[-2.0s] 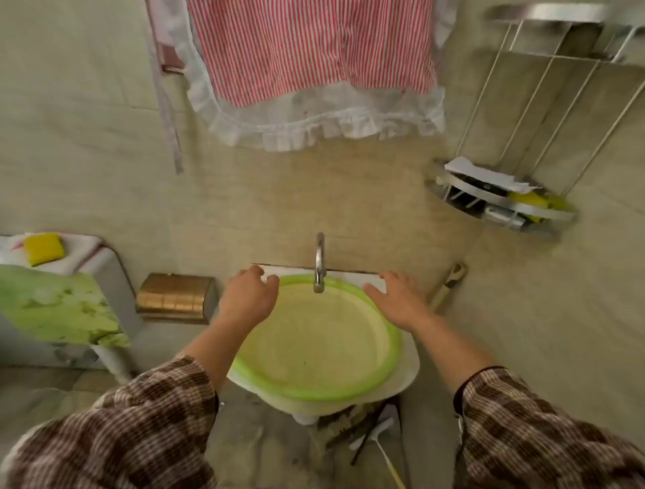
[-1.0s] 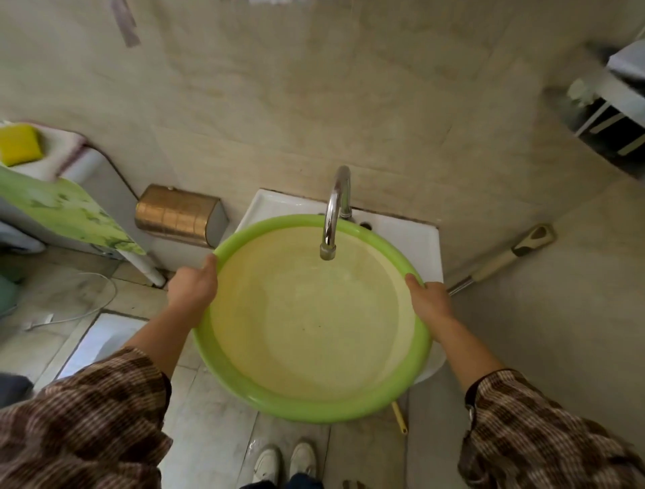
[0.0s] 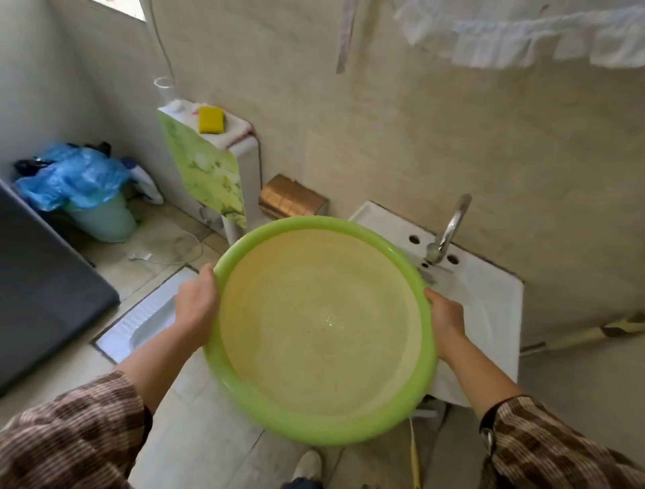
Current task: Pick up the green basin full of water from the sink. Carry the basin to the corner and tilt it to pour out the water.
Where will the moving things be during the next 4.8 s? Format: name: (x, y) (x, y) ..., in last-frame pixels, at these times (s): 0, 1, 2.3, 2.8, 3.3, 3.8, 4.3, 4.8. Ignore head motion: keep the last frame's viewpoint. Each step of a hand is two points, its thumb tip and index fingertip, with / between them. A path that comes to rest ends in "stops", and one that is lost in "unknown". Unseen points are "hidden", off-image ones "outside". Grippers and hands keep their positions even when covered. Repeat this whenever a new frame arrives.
green-rimmed plastic basin: (321, 329) outside outside outside outside outside outside outside
left hand: (204, 266)/(214, 282) outside outside outside outside outside outside outside
right hand: (423, 292)/(419, 307) outside outside outside outside outside outside outside

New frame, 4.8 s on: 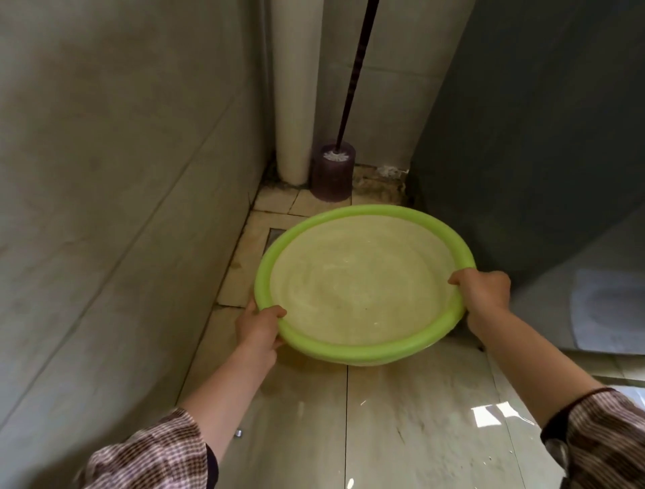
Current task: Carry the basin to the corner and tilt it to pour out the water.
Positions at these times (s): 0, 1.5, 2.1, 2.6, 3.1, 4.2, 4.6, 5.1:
green-rimmed plastic basin: (365, 284) (377, 262) (374, 260) (372, 259) stops
left hand: (285, 311)/(273, 290) (311, 303)/(300, 292) (307, 301)/(299, 291) stops
right hand: (453, 278)/(461, 279) (458, 249)/(458, 235) (452, 241)/(455, 225) (451, 238)/(454, 220) (449, 237)/(453, 220) (446, 233)/(457, 218) stops

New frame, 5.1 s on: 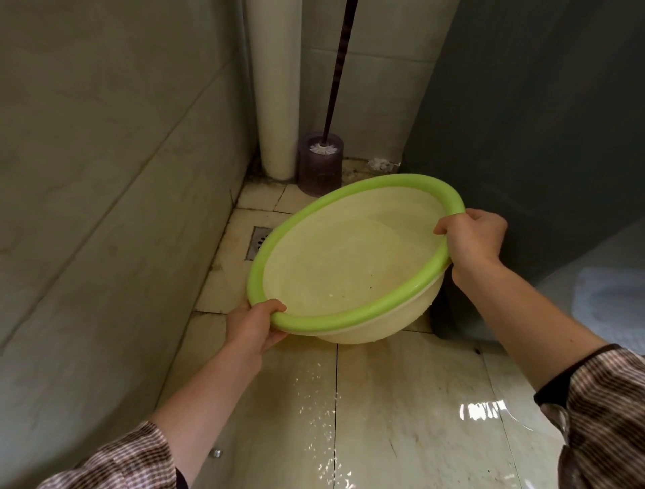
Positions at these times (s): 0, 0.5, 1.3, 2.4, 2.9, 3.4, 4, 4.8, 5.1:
green-rimmed plastic basin: (356, 257) (357, 241) (364, 227) (359, 219) (357, 219) (356, 217) (355, 217) stops
left hand: (284, 305)/(277, 298) (310, 302)/(299, 297) (305, 289)/(307, 289) (306, 289)/(309, 293) (304, 289)/(308, 293) (301, 289)/(306, 291) (299, 287)/(303, 290) (296, 285)/(301, 287) (294, 284)/(298, 287)
right hand: (437, 228)/(450, 213) (423, 222)/(437, 209) (426, 225)/(444, 206) (419, 210)/(436, 188) (415, 208)/(432, 185) (409, 206)/(428, 182) (406, 203)/(427, 180) (405, 196)/(426, 184) (401, 192)/(422, 183)

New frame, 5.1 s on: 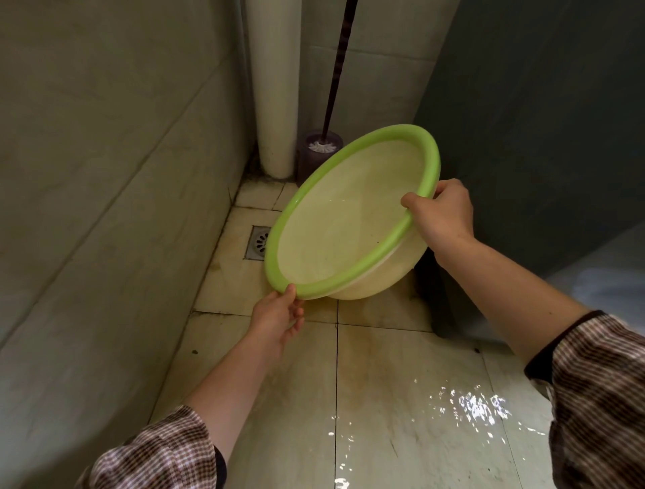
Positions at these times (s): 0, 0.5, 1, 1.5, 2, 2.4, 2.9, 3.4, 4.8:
green-rimmed plastic basin: (353, 214) (351, 212) (345, 209) (344, 209) (336, 202) (334, 201) (333, 200) (335, 195) (329, 168)
left hand: (295, 284)/(299, 288) (295, 287)/(299, 292) (291, 288)/(296, 292) (290, 286)/(296, 291) (287, 281)/(295, 287) (286, 280)/(296, 288) (290, 283)/(299, 288) (296, 282)/(305, 288) (307, 273)/(314, 277)
right hand: (403, 192)/(424, 183) (397, 191)/(417, 181) (387, 187)/(405, 178) (383, 186)/(403, 175) (361, 187)/(380, 173) (359, 186)/(375, 179) (356, 185)/(373, 179) (358, 179)/(376, 170) (349, 156)/(366, 145)

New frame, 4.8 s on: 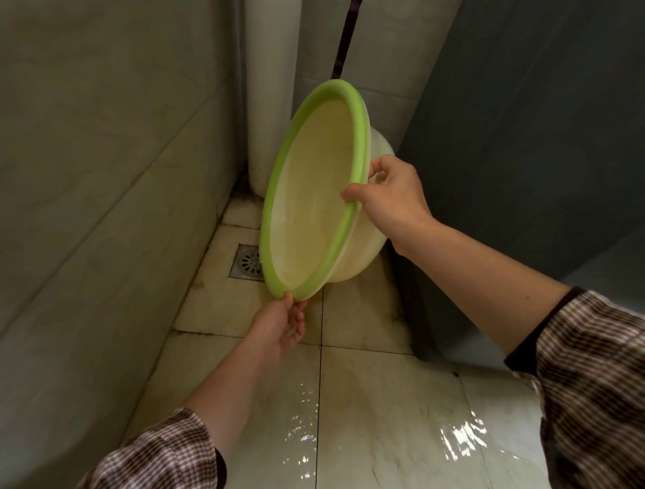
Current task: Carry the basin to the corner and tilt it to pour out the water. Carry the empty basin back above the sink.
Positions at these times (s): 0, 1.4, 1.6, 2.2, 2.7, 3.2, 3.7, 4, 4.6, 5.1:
green-rimmed plastic basin: (321, 194) (289, 170) (283, 166) (301, 183) (323, 172) outside hidden hidden hidden hidden
left hand: (294, 294)/(301, 298) (286, 289)/(295, 289) (288, 290)/(296, 286) (297, 299)/(307, 298) (290, 274)/(287, 281) outside unknown
right hand: (341, 184)/(356, 175) (295, 191)/(312, 176) (283, 191)/(298, 175) (291, 200)/(307, 185) (366, 172)/(377, 177) outside unknown

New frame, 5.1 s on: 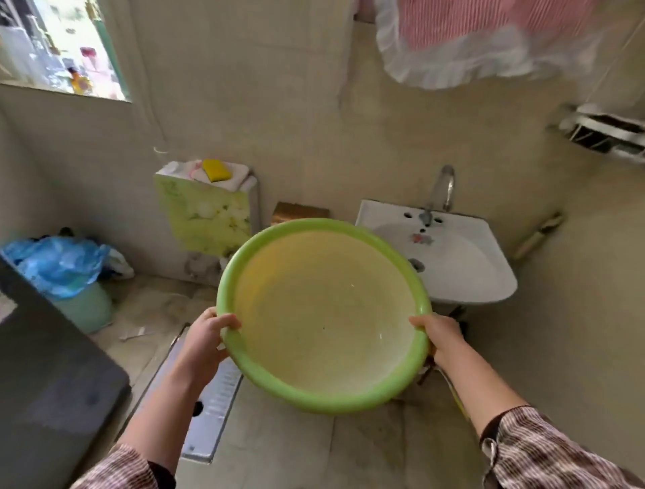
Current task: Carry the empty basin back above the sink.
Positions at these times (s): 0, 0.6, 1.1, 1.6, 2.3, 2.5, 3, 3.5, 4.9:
green-rimmed plastic basin: (324, 314) (427, 267) (437, 250) (430, 256) (432, 259) (433, 256) (432, 247) (434, 253) (439, 257)
left hand: (238, 329)/(235, 317) (367, 261)/(365, 255) (390, 250)/(384, 243) (381, 234)/(371, 233) (381, 222)/(382, 215) (375, 231)/(376, 223) (379, 251)/(374, 245) (378, 230)/(372, 226) (384, 232)/(375, 236)
right hand: (406, 324)/(408, 321) (495, 279)/(497, 282) (494, 255)/(492, 253) (488, 250)/(487, 247) (452, 200)/(449, 189) (466, 213)/(478, 203) (499, 255)/(501, 248) (495, 241)/(494, 226) (505, 255)/(501, 240)

